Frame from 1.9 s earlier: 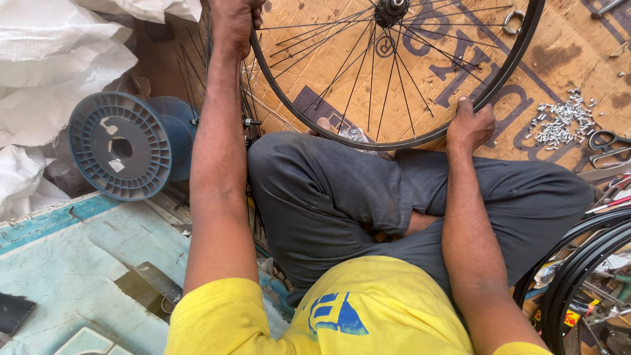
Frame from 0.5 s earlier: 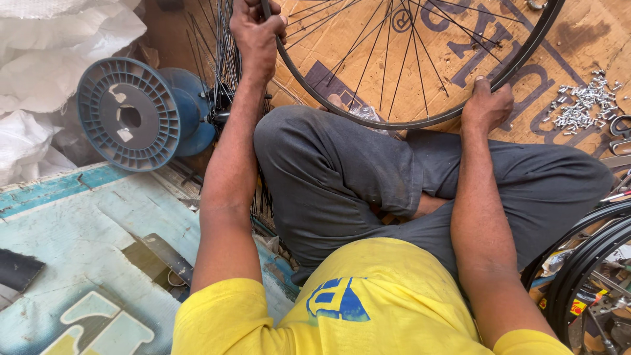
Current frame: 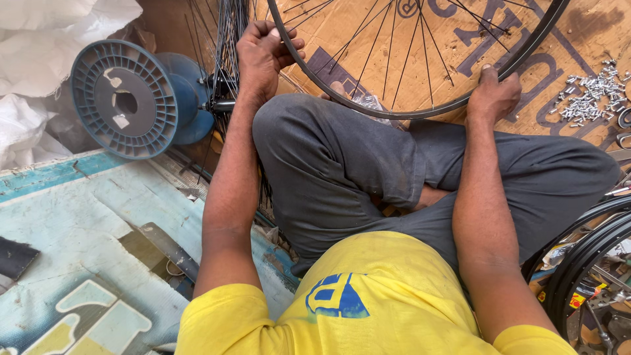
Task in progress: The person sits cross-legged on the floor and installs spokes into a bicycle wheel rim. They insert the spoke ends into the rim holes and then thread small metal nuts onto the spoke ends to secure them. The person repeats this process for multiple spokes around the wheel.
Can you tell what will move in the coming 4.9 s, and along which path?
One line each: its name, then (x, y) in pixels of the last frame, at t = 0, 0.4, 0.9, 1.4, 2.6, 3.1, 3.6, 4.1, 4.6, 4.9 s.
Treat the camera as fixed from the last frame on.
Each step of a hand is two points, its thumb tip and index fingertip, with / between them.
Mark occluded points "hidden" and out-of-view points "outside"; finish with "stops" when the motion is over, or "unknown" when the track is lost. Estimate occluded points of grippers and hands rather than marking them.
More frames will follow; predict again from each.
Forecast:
spoked bicycle wheel: (412, 15) (413, 16) (413, 19) (413, 22) (401, 36) (392, 38) (407, 5) outside (407, 1) outside
left hand: (276, 30)/(277, 26) (279, 35)/(283, 30) (295, 46)/(280, 35) (297, 47)/(285, 37) (296, 79)/(285, 57) (435, 88)/(437, 77) (453, 95)/(435, 97) (445, 95)/(433, 96) (448, 98)/(426, 101) (442, 73)/(422, 61)
right hand: (487, 70)/(488, 78) (488, 71)/(488, 79) (486, 70)/(489, 77) (486, 72)/(488, 79) (491, 70)/(492, 88) (543, 70)/(517, 80) (527, 79)/(535, 63) (543, 74)/(546, 73) (545, 70)/(547, 65) (545, 64)/(548, 59)

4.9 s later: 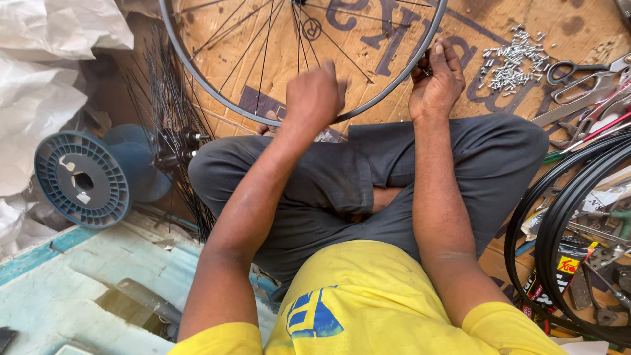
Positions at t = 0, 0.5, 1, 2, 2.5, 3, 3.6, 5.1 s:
spoked bicycle wheel: (300, 15) outside outside (303, 10) (293, 37) (291, 40) (294, 41) (293, 45)
small metal spoke nuts: (427, 71) hidden hidden (423, 74) (414, 81) (404, 101) (394, 107) (403, 99)
left hand: (352, 83)/(331, 77) outside outside (369, 36)/(375, 48) (378, 67)/(376, 64) (378, 70)/(371, 65) stops
right hand: (439, 48)/(440, 43) (431, 49)/(435, 45) (430, 46)/(433, 45) (436, 48)/(438, 44) (424, 61)/(422, 57) (390, 97)/(394, 91) (378, 98)/(383, 94) (379, 90)/(389, 89)

